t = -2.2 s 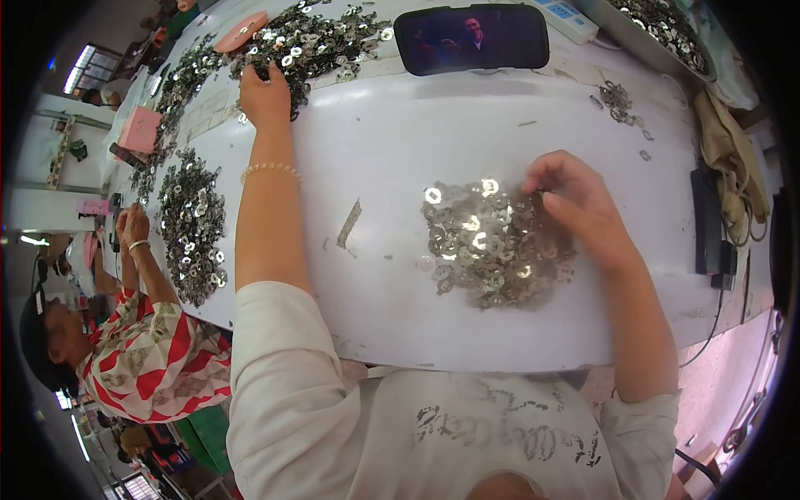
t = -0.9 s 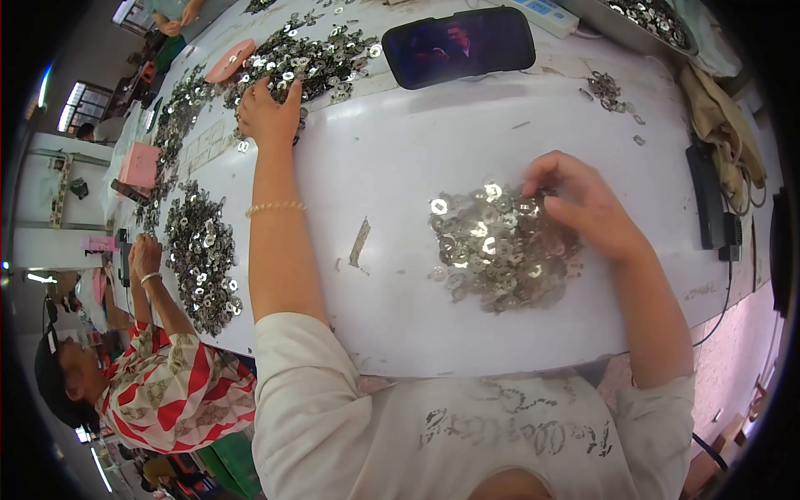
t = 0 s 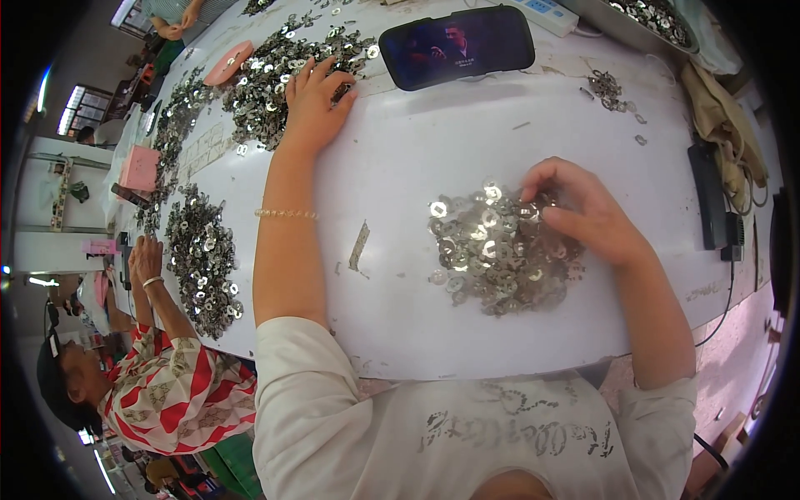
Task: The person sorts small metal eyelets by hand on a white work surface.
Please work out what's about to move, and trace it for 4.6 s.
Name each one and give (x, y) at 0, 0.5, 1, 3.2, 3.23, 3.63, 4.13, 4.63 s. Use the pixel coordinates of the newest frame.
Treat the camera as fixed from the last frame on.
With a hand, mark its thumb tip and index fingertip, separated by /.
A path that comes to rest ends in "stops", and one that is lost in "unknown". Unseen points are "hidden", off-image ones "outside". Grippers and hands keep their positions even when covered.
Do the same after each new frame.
small silver metal eyelet: hidden hidden hidden hidden hidden (291, 82) (295, 78) (353, 33)
left hand: (353, 92)/(350, 79) (337, 90)/(334, 79) (342, 88)/(328, 68) (307, 77)/(303, 74) (305, 77)/(302, 73) (297, 74)/(294, 72) (309, 72)/(306, 74) (343, 37)/(354, 26)

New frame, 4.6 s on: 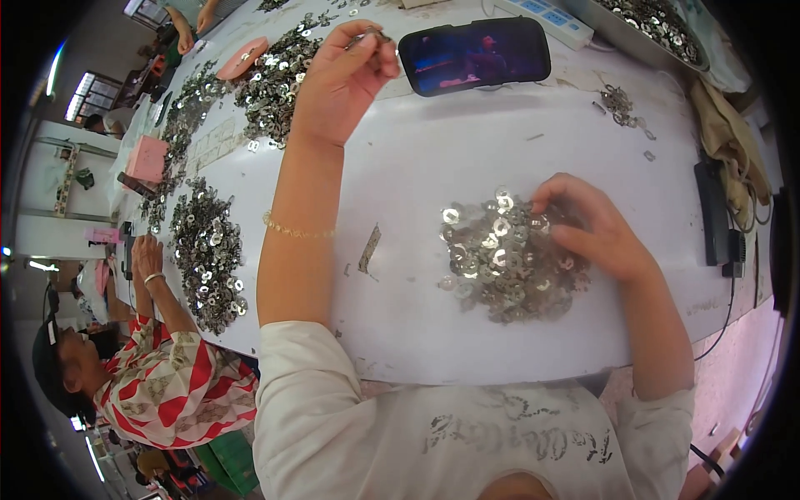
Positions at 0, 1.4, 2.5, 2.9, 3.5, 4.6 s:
left hand: (363, 41)/(374, 30) (394, 63)/(377, 36) (287, 96)/(284, 92) (274, 87)/(273, 85) (271, 82)/(268, 79) (473, 144)/(468, 131)

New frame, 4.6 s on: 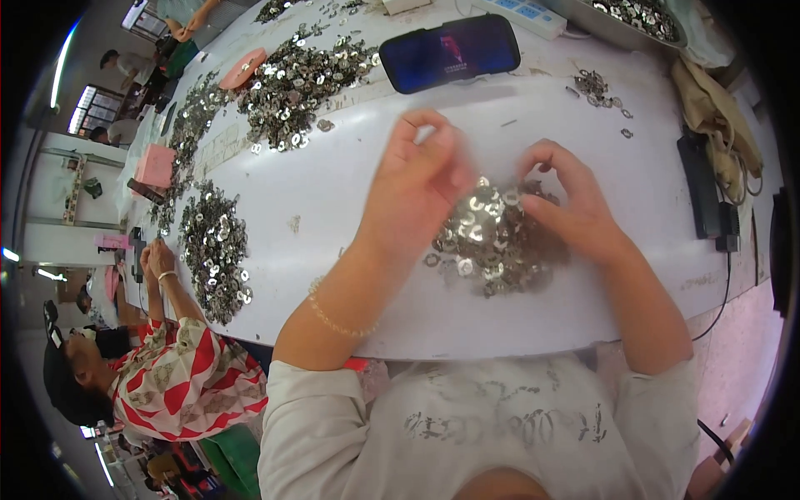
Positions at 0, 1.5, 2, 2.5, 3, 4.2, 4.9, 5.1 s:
small silver metal eyelet: hidden (499, 237) (501, 236) (503, 236) (506, 233) (511, 223) stops
left hand: (439, 126)/(436, 116) (491, 227)/(491, 207) (494, 225)/(493, 212) (496, 228)/(503, 217) (495, 226)/(505, 224) (505, 238)/(507, 221) (502, 231)/(498, 218) (510, 238)/(506, 228)
right hand: (525, 204)/(524, 171) (509, 248)/(506, 228) (508, 248)/(507, 226) (509, 243)/(514, 230) (514, 237)/(519, 229) (518, 228)/(526, 218) stops

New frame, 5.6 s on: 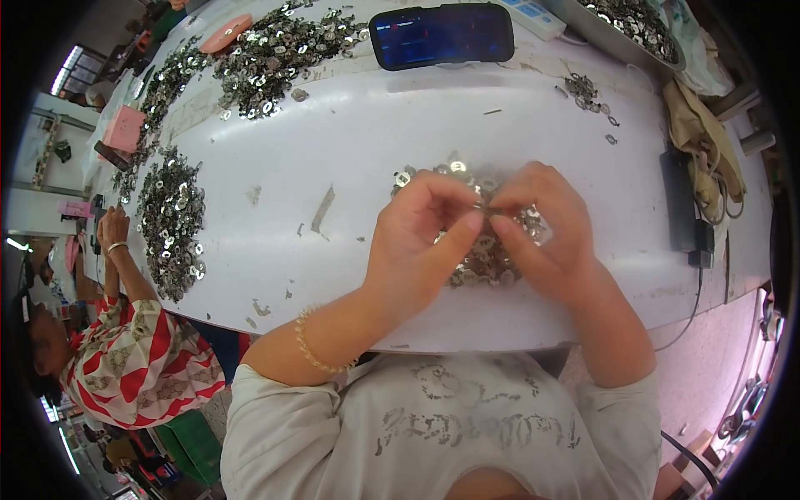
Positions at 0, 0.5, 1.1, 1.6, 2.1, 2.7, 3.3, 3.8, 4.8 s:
small bunch of silver metal eyelets: hidden hidden hidden hidden hidden hidden (289, 74) (465, 176) (479, 197)
left hand: (477, 218)/(471, 201) (475, 219)/(471, 196) (481, 230)/(478, 192) (333, 132)/(298, 100) (295, 87)/(269, 79) (272, 78)/(267, 75) (281, 70)/(286, 72) (433, 161)/(460, 172) (462, 194)/(471, 191)
right hand: (496, 221)/(502, 208) (495, 222)/(496, 210) (502, 222)/(497, 213) (511, 199)/(511, 195) (494, 207)/(497, 204) (488, 219)/(494, 213) (492, 215)/(495, 209) (497, 203)/(499, 186) (506, 212)/(508, 210)

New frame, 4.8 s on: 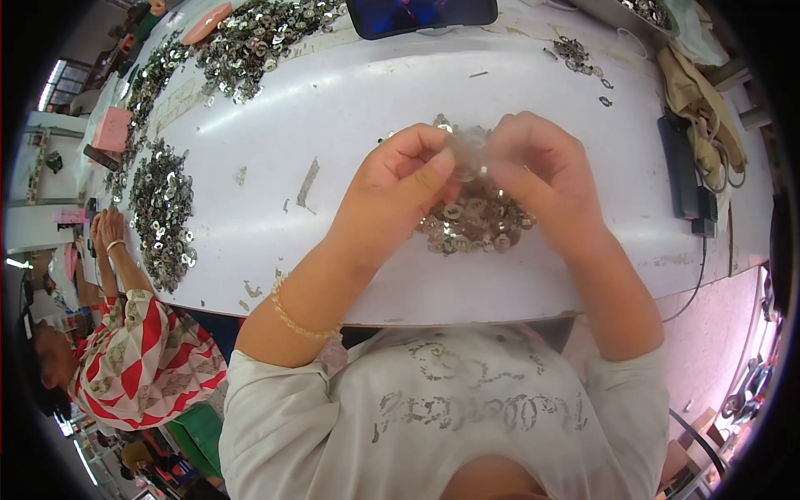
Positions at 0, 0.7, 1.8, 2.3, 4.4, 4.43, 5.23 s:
small bunch of silver metal eyelets: (465, 155) (450, 146) (459, 155) (464, 158) (471, 167) stops
left hand: (446, 153)/(457, 150) (421, 137)/(448, 145) (439, 153)/(453, 160) (444, 160)/(464, 164) (451, 157)/(452, 178) (451, 158)/(452, 178) (427, 147)/(448, 159)
right hand: (495, 169)/(497, 167) (504, 180)/(499, 172) (476, 179)/(482, 173) (480, 172)/(485, 171) (485, 180)/(490, 171) (485, 181)/(490, 170) (492, 178)/(491, 170)

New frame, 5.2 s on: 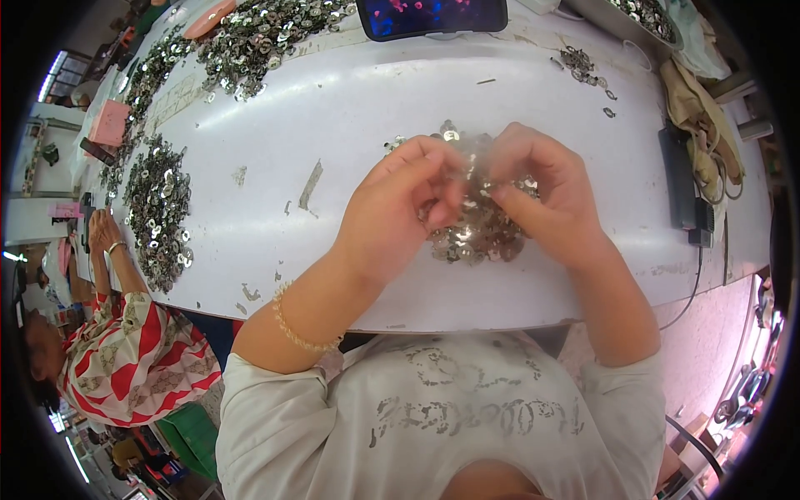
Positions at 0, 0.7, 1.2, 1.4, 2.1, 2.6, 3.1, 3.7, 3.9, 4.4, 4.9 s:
small bunch of silver metal eyelets: (472, 175) (422, 199) hidden hidden hidden hidden hidden hidden hidden hidden hidden
small bunch of silver metal eyelets: hidden hidden hidden hidden hidden hidden hidden (237, 44) (230, 41) (423, 134) (470, 183)
left hand: (435, 153)/(455, 167) (404, 127)/(459, 138) (452, 161)/(466, 157) (433, 150)/(434, 124) (283, 59)/(243, 54) (264, 56)/(251, 60) (249, 42)/(239, 48) (246, 32)/(240, 42) (239, 25)/(239, 34) (402, 99)/(427, 125) (452, 141)/(479, 169)
right hand: (498, 187)/(498, 179) (505, 170)/(504, 160) (504, 157)/(505, 150) (501, 154)/(503, 150) (491, 153)/(494, 150) (487, 164)/(488, 162) (484, 168)/(485, 164) (484, 169)/(483, 165) (486, 168)/(486, 166) (494, 167)/(491, 147) (487, 200)/(486, 174)

